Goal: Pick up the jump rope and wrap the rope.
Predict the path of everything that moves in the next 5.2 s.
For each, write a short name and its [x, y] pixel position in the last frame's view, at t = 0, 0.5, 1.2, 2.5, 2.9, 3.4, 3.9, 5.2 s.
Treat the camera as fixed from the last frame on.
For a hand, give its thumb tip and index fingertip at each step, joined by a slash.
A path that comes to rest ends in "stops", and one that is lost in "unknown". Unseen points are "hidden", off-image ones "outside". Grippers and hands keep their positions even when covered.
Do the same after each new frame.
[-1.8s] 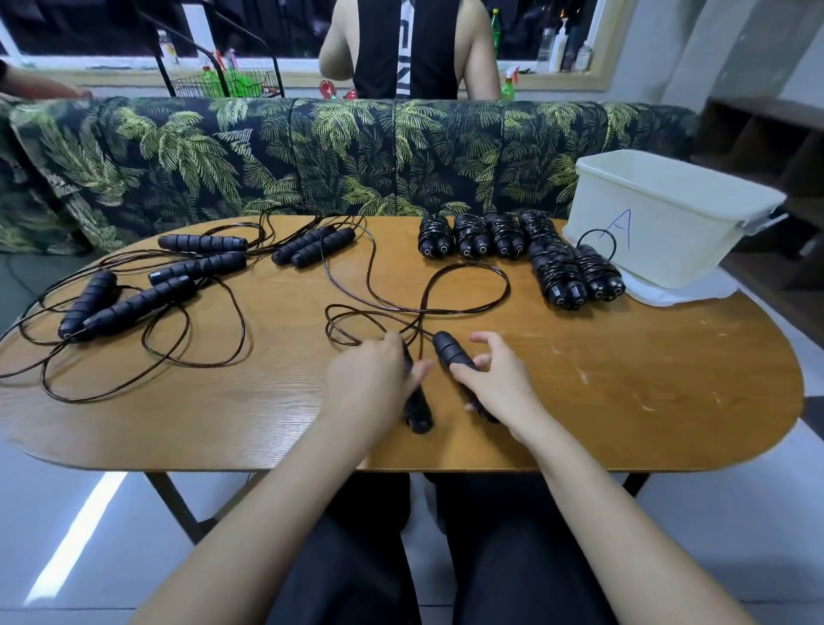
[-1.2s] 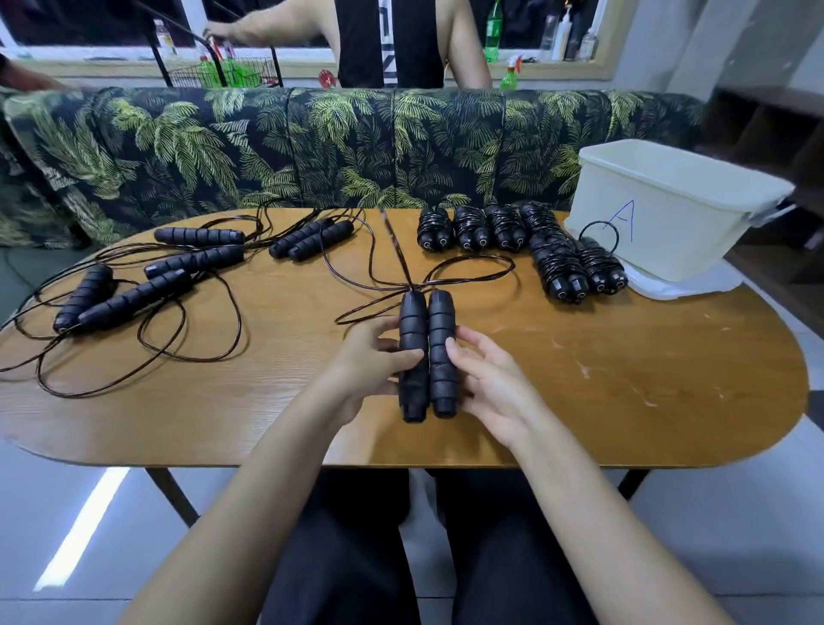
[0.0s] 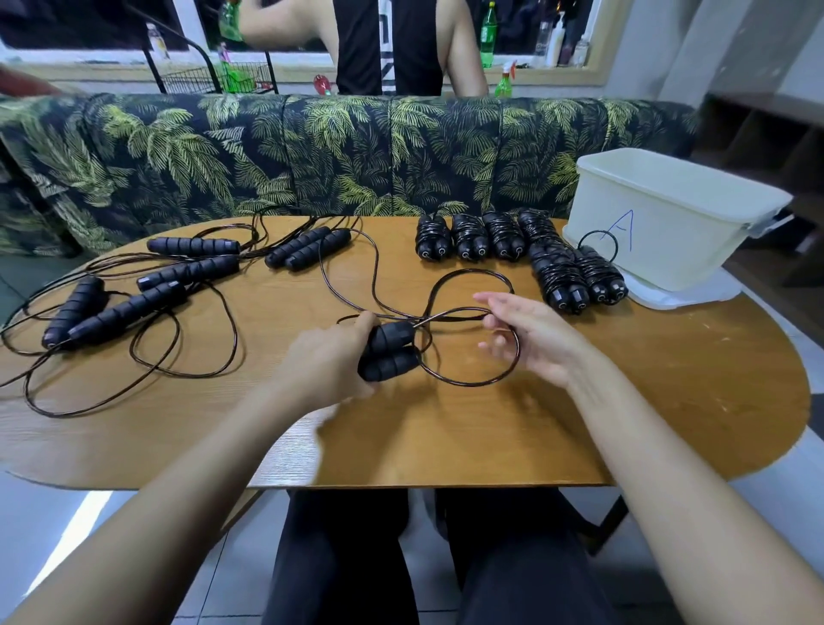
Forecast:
black jump rope with foam handles: [380, 352] [385, 336] [396, 341] [406, 315] [388, 285] [428, 320] [393, 348] [403, 344]
left hand: [375, 376]/[368, 330] [384, 361]/[383, 311] [413, 371]/[384, 306] [419, 335]/[394, 296] [418, 293]/[392, 298] [457, 331]/[438, 336] [417, 369]/[379, 335] [418, 381]/[387, 327]
right hand: [486, 304]/[469, 303] [424, 341]/[425, 260] [431, 364]/[424, 307] [430, 344]/[442, 269] [486, 321]/[470, 357] [432, 340]/[443, 372] [471, 297]/[489, 328] [422, 306]/[438, 330]

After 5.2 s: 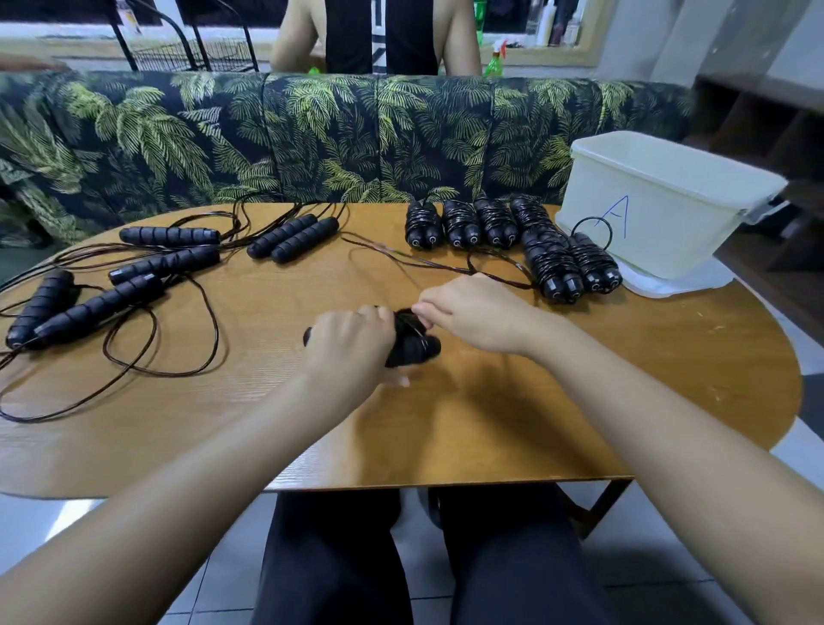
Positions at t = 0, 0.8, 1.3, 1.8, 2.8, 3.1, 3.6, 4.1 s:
black jump rope with foam handles: [393, 339] [429, 378] [391, 329] [403, 328] [399, 310] [428, 321] [416, 359] [407, 300]
left hand: [409, 377]/[377, 321] [419, 410]/[423, 373] [371, 343]/[370, 321] [397, 364]/[386, 312] [422, 339]/[360, 309] [433, 371]/[398, 323] [411, 403]/[407, 322] [428, 332]/[369, 302]
right hand: [413, 299]/[429, 324] [456, 357]/[456, 370] [403, 306]/[413, 328] [418, 344]/[436, 318] [449, 330]/[449, 320] [428, 363]/[422, 385] [417, 310]/[439, 333] [428, 322]/[426, 348]

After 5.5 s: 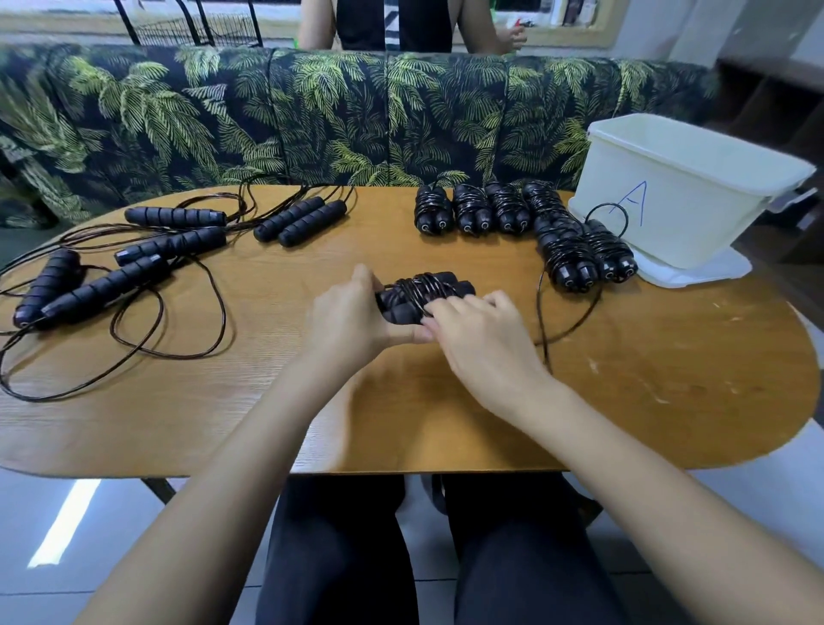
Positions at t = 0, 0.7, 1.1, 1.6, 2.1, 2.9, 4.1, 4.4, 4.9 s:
black jump rope with foam handles: [412, 299] [438, 308] [443, 268] [445, 345] [435, 322] [441, 287] [457, 293] [463, 284] [462, 299]
left hand: [438, 336]/[375, 293] [458, 339]/[411, 283] [461, 301]/[412, 271] [417, 332]/[402, 338] [436, 267]/[417, 278] [441, 301]/[446, 307] [436, 265]/[417, 281] [436, 303]/[449, 340] [444, 289]/[438, 337]
right hand: [429, 314]/[439, 328] [451, 356]/[430, 255] [449, 301]/[447, 235] [468, 389]/[437, 301] [436, 366]/[438, 292] [444, 322]/[447, 254] [460, 322]/[472, 260] [456, 316]/[483, 256] [449, 338]/[466, 251]

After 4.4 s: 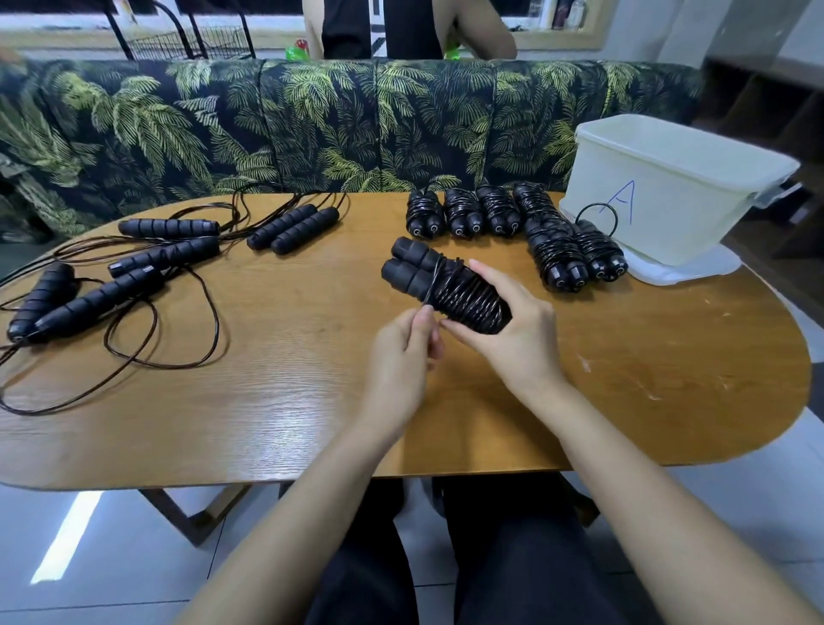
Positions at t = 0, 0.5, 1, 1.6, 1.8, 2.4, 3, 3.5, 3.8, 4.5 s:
black jump rope with foam handles: [451, 287] [449, 302] [458, 314] [463, 322] [457, 325] [457, 334] [444, 325] [435, 324] [456, 333] [492, 301]
left hand: [424, 307]/[437, 343] [431, 293]/[426, 341] [419, 314]/[411, 300] [394, 288]/[399, 290] [389, 269]/[391, 267] [408, 324]/[417, 323] [397, 275]/[413, 291] [416, 258]/[438, 281] [440, 250]/[461, 281] [476, 244]/[487, 259]
right hand: [444, 319]/[470, 259] [438, 341]/[452, 254] [449, 347]/[460, 284] [455, 358]/[465, 296] [454, 362]/[463, 298] [457, 358]/[463, 309] [442, 361]/[444, 302] [419, 362]/[450, 284] [439, 352]/[456, 346] [487, 305]/[522, 264]

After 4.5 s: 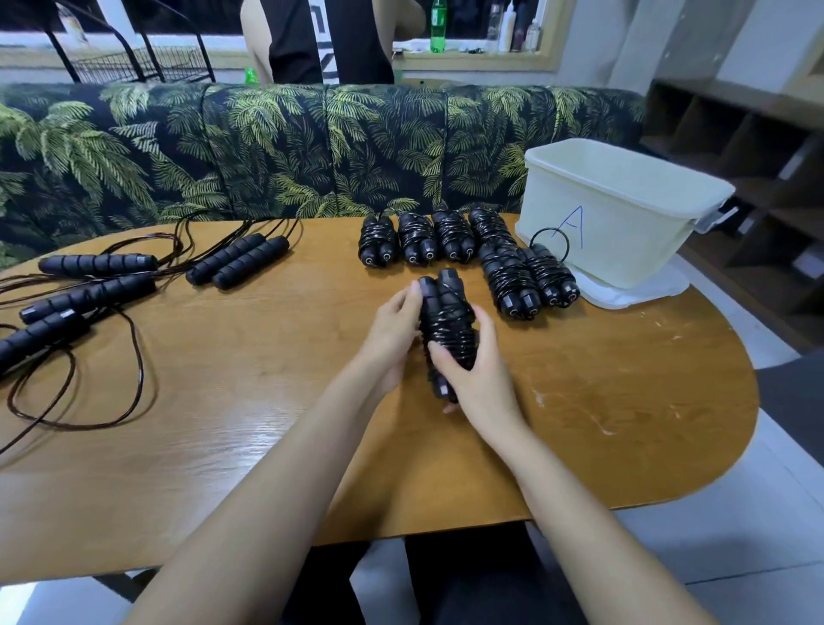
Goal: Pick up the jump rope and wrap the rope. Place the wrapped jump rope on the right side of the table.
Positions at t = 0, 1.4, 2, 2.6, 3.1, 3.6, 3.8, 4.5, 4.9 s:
black jump rope with foam handles: [448, 331] [470, 286] stops
black jump rope with foam handles: [28, 343] [28, 343] outside outside [321, 348] [398, 375] [392, 373] [344, 381] [335, 410]
left hand: [419, 280]/[434, 293] [355, 357]/[355, 336] outside outside [294, 343]/[298, 324] [379, 362]/[377, 340] [340, 346]/[341, 398] [346, 419]/[336, 346] [337, 444]/[334, 371]
right hand: [431, 345]/[467, 300] [361, 376]/[352, 363] [47, 343]/[10, 331] [60, 343]/[23, 330] [355, 372]/[333, 340] [408, 388]/[386, 336] [399, 392]/[396, 343] [383, 420]/[374, 329] [353, 444]/[348, 368]

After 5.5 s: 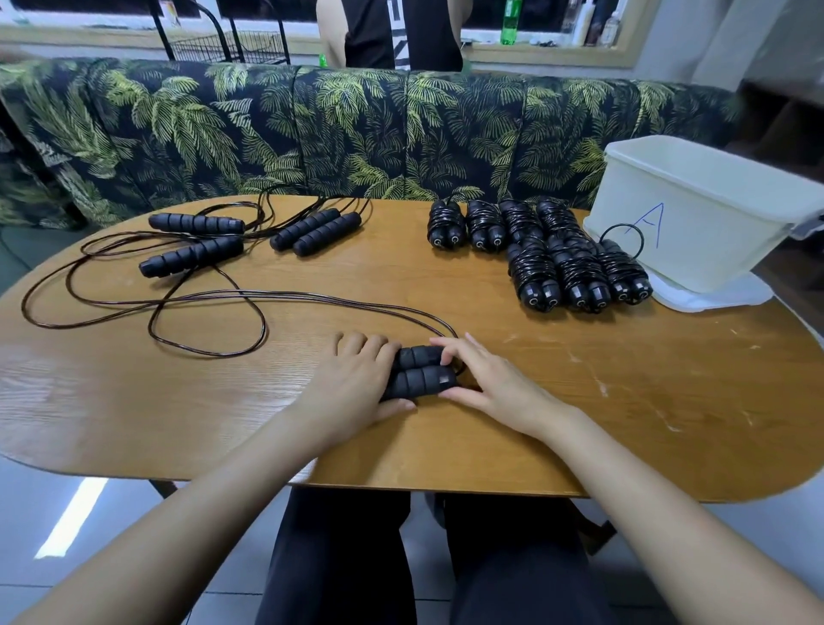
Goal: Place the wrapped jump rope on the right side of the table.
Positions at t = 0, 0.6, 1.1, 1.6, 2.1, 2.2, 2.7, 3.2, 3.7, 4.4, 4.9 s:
black jump rope with foam handles: [404, 374] [415, 289] [457, 304] [440, 339] [424, 313] [421, 309] [454, 348] [443, 363] [426, 316] [453, 384] [438, 349]
left hand: [418, 403]/[389, 351] [440, 306]/[414, 266] [479, 308]/[464, 321] [459, 367]/[439, 325] [444, 329]/[407, 302] [439, 321]/[402, 297] [475, 387]/[463, 329] [448, 384]/[449, 331] [438, 338]/[407, 320] [432, 401]/[463, 352] [449, 398]/[428, 354]
right hand: [440, 393]/[445, 371] [477, 281]/[460, 297] [444, 337]/[430, 352] [476, 336]/[485, 358] [490, 307]/[491, 336] [487, 322]/[480, 348] [469, 340]/[461, 353] [465, 323]/[479, 340] [460, 353]/[455, 377] [471, 339]/[478, 355] [469, 321]/[454, 300]

